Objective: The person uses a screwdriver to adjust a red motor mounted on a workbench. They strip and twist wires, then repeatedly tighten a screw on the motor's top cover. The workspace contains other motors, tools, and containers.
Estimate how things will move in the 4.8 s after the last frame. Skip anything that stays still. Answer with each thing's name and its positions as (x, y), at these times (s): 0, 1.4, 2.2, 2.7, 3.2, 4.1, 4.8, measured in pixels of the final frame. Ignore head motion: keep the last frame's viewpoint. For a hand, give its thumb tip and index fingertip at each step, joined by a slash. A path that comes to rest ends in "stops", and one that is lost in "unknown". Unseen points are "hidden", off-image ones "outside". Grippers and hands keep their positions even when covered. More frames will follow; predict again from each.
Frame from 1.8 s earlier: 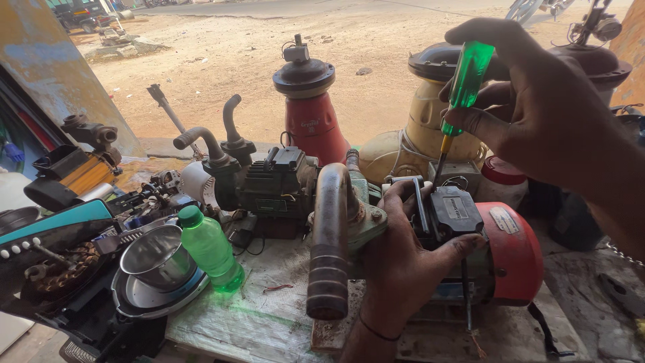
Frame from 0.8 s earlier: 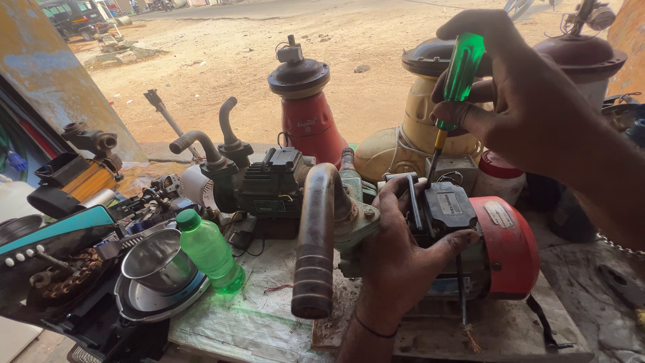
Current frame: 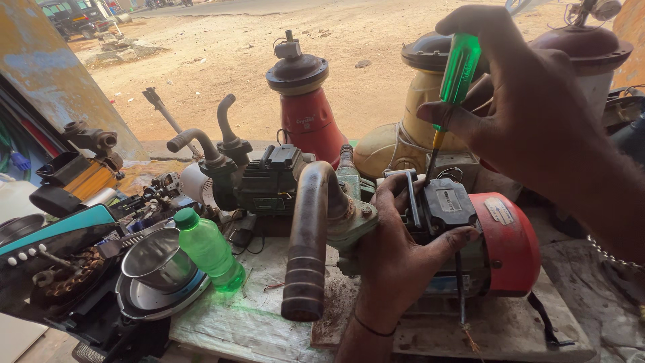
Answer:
green-handled screwdriver: (448, 105) (445, 105) (443, 111) (431, 107) (430, 106) (431, 106) (439, 106)
right hand: (427, 118)/(456, 32) (445, 110)/(438, 35) (463, 22)/(464, 56) (440, 33)/(420, 40) (432, 89)/(423, 32) (432, 113)/(428, 30) (418, 107)/(429, 25)

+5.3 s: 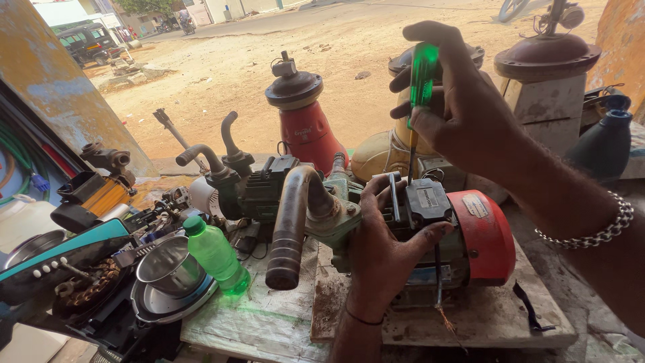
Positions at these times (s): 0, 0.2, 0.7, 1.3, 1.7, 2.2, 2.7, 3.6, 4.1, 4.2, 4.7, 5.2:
green-handled screwdriver: (418, 109) (411, 109) (421, 110) (421, 112) (408, 117) (402, 115) (404, 119) (447, 183) (456, 187) (455, 186) (465, 185) (472, 184)
left hand: (447, 227)/(385, 174) (447, 226)/(386, 173) (448, 227)/(387, 174) (458, 232)/(383, 176) (462, 227)/(379, 175) (461, 227)/(383, 175) (461, 224)/(383, 173) (458, 225)/(386, 175) (455, 226)/(386, 178) (454, 226)/(387, 178) (448, 226)/(387, 180) (436, 226)/(388, 176)
right hand: (405, 111)/(404, 32) (400, 120)/(407, 40) (402, 113)/(410, 37) (406, 117)/(409, 40) (392, 125)/(395, 44) (397, 125)/(391, 44) (394, 128)/(390, 50) (464, 251)/(399, 176) (461, 237)/(407, 172) (457, 237)/(404, 170) (451, 236)/(406, 169) (449, 232)/(414, 170)

